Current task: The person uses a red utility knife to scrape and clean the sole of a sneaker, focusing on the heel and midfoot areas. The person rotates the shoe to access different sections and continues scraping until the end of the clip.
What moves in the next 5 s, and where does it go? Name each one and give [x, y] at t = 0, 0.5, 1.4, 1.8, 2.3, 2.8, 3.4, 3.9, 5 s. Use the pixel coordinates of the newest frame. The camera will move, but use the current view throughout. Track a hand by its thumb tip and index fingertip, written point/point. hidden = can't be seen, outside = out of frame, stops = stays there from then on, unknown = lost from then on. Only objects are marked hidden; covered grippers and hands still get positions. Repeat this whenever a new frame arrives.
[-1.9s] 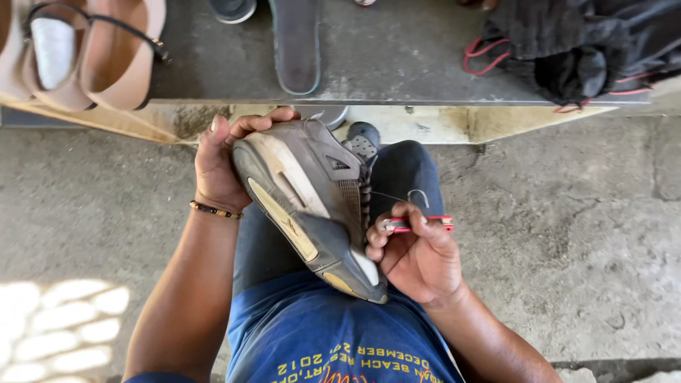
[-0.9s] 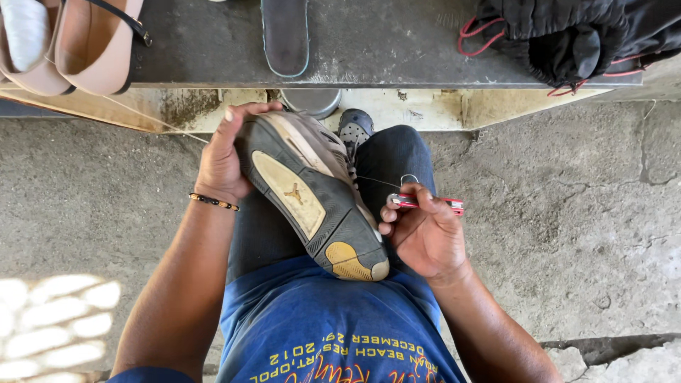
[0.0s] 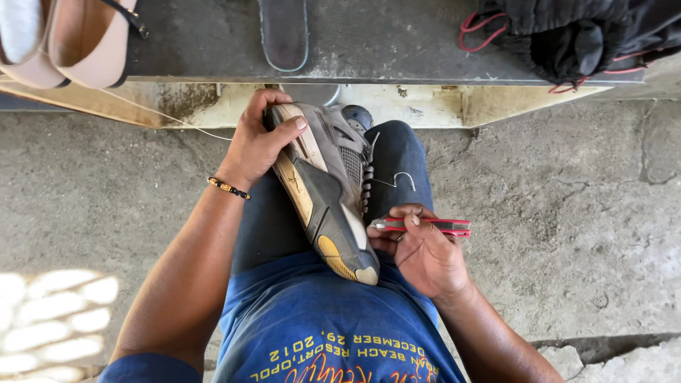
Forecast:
gray sneaker with tan sole patches: [325, 186] [315, 187] [318, 188] [332, 196] [311, 196] [316, 190] [317, 190] [309, 204] [315, 202]
red utility knife: [422, 226] [409, 231] [416, 226] [441, 217] [397, 199] [404, 193] [405, 189] [400, 197] [409, 194]
left hand: [306, 123]/[289, 99] [284, 126]/[275, 95] [292, 125]/[279, 100] [280, 111]/[286, 89] [230, 109]/[263, 93] [262, 122]/[271, 106] [262, 121]/[272, 108] [238, 160]/[247, 132] [241, 154]/[246, 128]
right hand: [410, 219]/[393, 213] [402, 223]/[382, 219] [411, 218]/[392, 212] [442, 195]/[435, 184] [373, 176]/[371, 165] [382, 169]/[379, 160] [380, 168]/[377, 161] [373, 178]/[370, 172] [379, 173]/[376, 165]

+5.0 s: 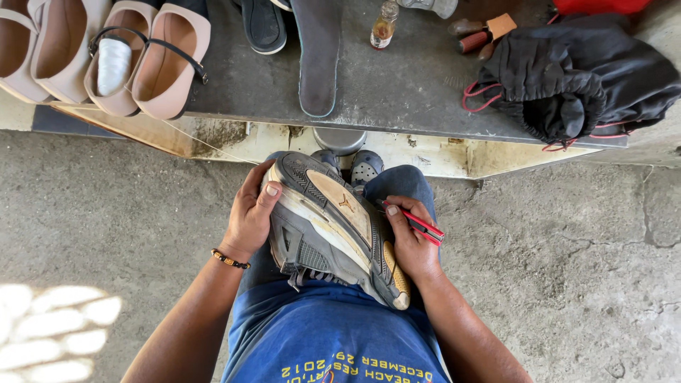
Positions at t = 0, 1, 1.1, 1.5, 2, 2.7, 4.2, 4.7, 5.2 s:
gray sneaker with tan sole patches: [332, 229] [339, 225] [338, 226] [332, 230] [335, 236] [328, 237] [345, 211] stops
red utility knife: [418, 223] [422, 222] [423, 221] [421, 222] [415, 86] [406, 74] stops
wooden-handled awls stuck in a tan block: [483, 35] [483, 35] [483, 35] [483, 35] [483, 35] [483, 35] [483, 35] [468, 36] [453, 41]
left hand: [274, 181]/[279, 160] [286, 175]/[287, 156] [289, 181]/[286, 158] [305, 219]/[278, 156] [295, 214]/[282, 161] [281, 224]/[266, 166] [343, 247]/[357, 220] [412, 131]/[417, 119] [439, 71]/[446, 57]
right hand: [391, 207]/[389, 201] [397, 207]/[394, 200] [396, 207]/[392, 199] [397, 205]/[392, 196] [395, 91]/[418, 97] [362, 219]/[358, 195] [442, 99]/[445, 85] [429, 64]/[450, 59] [448, 89]/[459, 61]

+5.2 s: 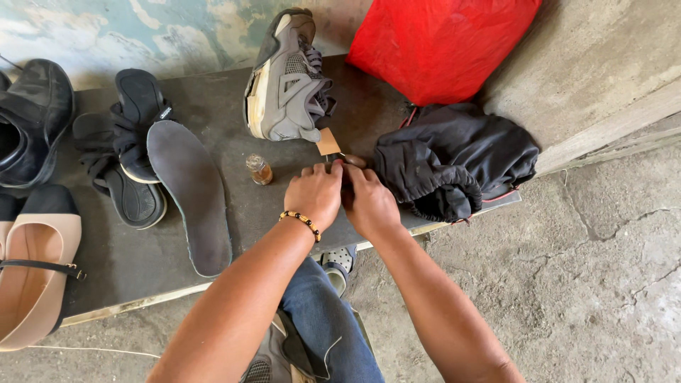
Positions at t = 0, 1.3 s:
left hand: [331, 184]/[334, 167] [331, 189]/[338, 188]
right hand: [346, 197]/[346, 170] [354, 157]/[365, 137]

